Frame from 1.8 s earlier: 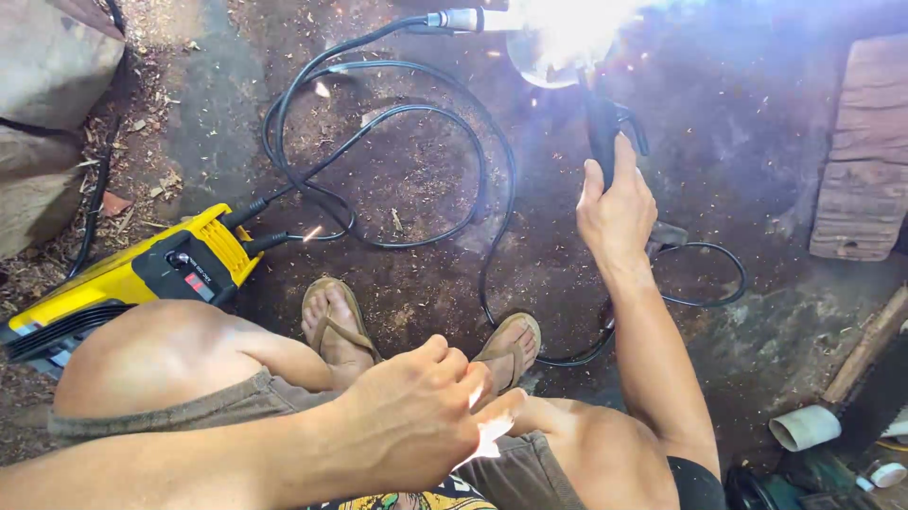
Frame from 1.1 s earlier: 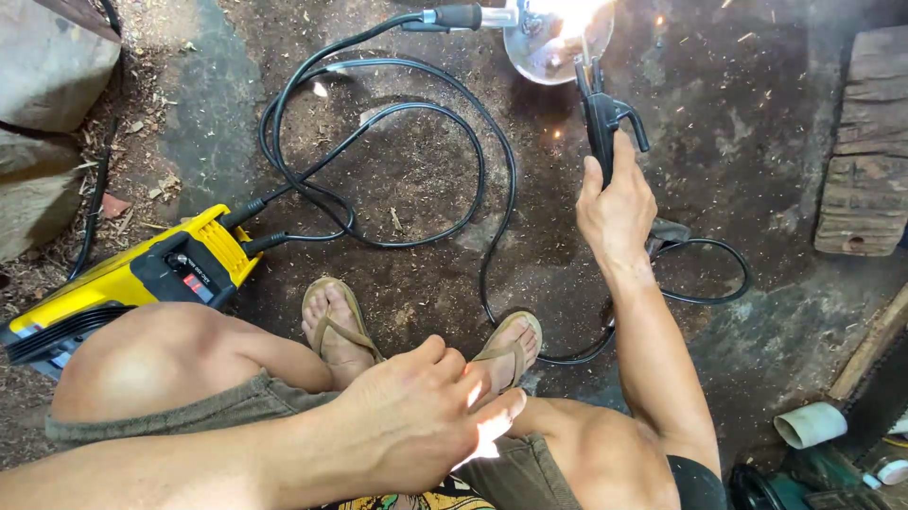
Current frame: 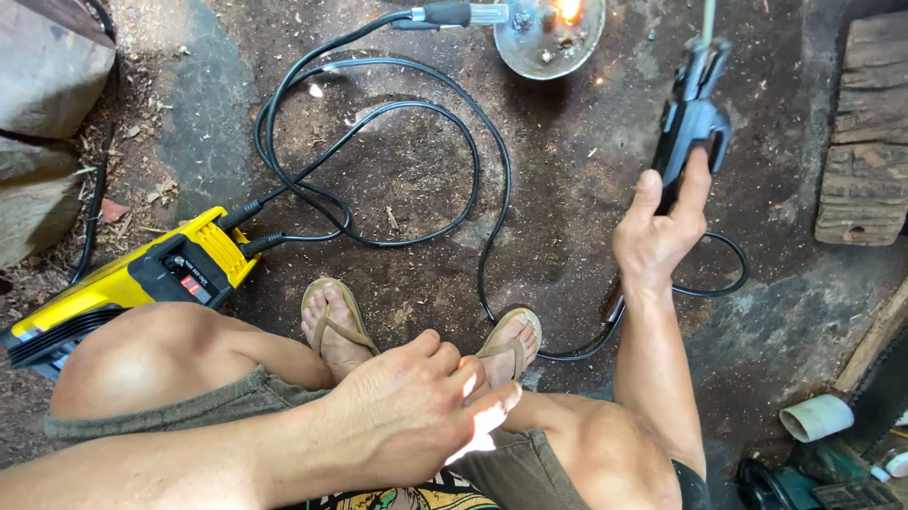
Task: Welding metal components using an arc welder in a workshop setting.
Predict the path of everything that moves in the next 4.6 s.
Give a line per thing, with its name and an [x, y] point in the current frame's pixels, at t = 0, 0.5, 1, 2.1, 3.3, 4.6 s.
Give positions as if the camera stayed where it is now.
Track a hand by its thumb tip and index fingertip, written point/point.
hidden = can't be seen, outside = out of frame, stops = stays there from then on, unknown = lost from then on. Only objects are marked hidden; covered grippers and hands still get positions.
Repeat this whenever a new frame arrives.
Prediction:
black electrode holder with welding rod: [684, 125] [570, 152] [565, 126] [558, 128] [552, 127] [552, 135]
left hand: [468, 438]/[510, 387] [468, 433]/[508, 372] [491, 433]/[518, 374] [489, 428]/[517, 375] [490, 435]/[519, 375] [482, 431]/[506, 371]
right hand: [651, 170]/[693, 144] [560, 191]/[585, 167] [554, 167]/[572, 144] [546, 164]/[559, 140] [542, 165]/[555, 143] [545, 161]/[572, 131]

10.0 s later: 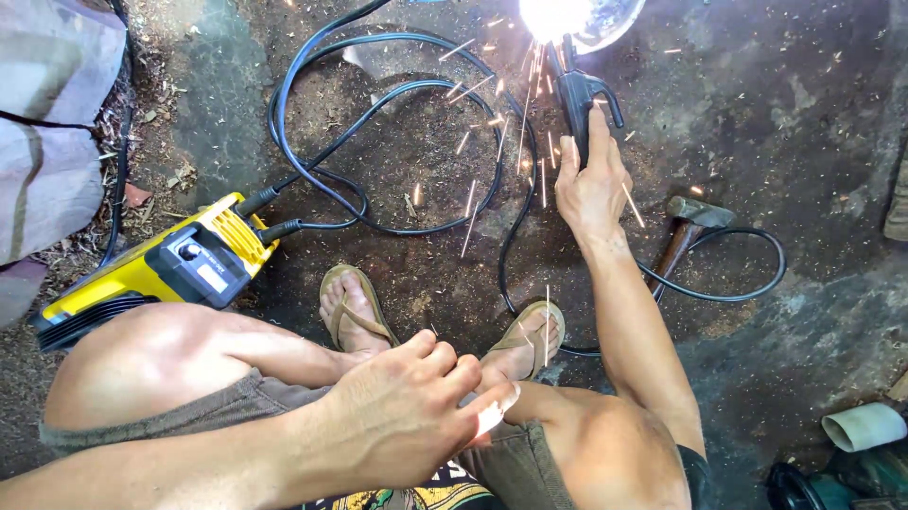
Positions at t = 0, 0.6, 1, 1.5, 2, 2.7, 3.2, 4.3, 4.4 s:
black electrode holder with welding rod: [576, 96] [579, 96] [579, 95] [579, 94] [593, 100] [657, 268] [659, 333] stops
round metal pan workpiece: [589, 16] [589, 16] [589, 16] [589, 16] [589, 16] [589, 16] [589, 16] [588, 54] [575, 44]
metal ground clamp with black grips: outside outside outside outside outside outside [476, 62] [471, 80] [469, 57]
left hand: [484, 443]/[507, 384] [485, 445]/[508, 383] [485, 440]/[504, 384] [484, 441]/[507, 384] [482, 442]/[511, 381] [465, 227]/[459, 162] [474, 90]/[448, 60] [463, 114]/[454, 31] [451, 92]/[447, 33]
right hand: [569, 139]/[597, 104] [570, 140]/[601, 103] [572, 139]/[602, 103] [571, 137]/[602, 103] [597, 120]/[587, 112] [643, 295]/[648, 274] [651, 355]/[644, 345] [638, 349]/[636, 338] [639, 349]/[637, 340]

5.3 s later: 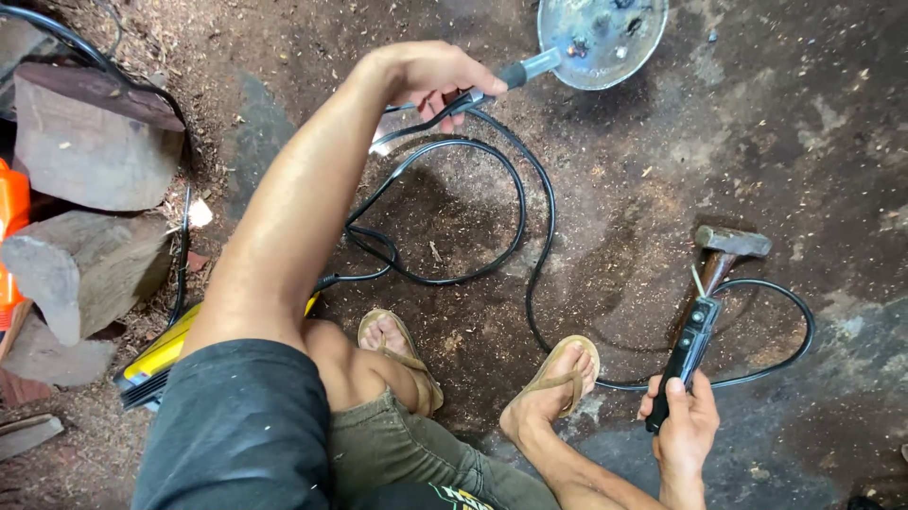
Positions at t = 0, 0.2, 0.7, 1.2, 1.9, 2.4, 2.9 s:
left hand: [499, 88]/[477, 101] [501, 88]/[479, 109] [501, 92]/[489, 82] [484, 86]/[463, 82] [504, 71]/[483, 83] [500, 36]/[470, 60] [495, 94]/[477, 107]

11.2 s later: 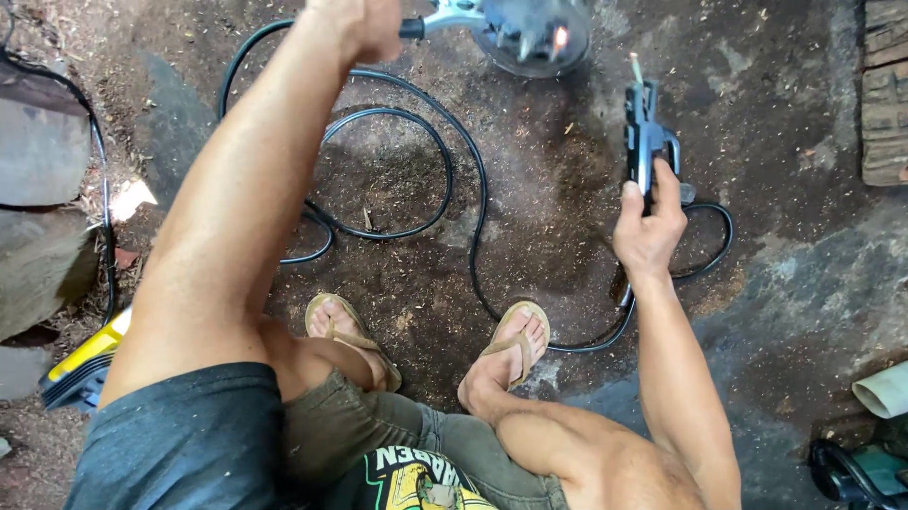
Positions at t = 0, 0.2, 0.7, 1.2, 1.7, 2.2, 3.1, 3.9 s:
black electrode holder with welding rod: [644, 144] [655, 174] [637, 161] [576, 75] [629, 159] [669, 203] [547, 87] hidden
round metal pan workpiece: hidden [521, 24] [516, 15] outside outside outside outside hidden
metal ground clamp with black grips: hidden [414, 20] [416, 47] [436, 64] [450, 77] [450, 57] [455, 54] hidden
right hand: [631, 185]/[657, 160] [641, 216]/[663, 190] [626, 204]/[645, 178] [573, 118]/[578, 89] [609, 198]/[625, 172] [654, 232]/[652, 221] [549, 120]/[547, 96] [542, 115]/[523, 124]

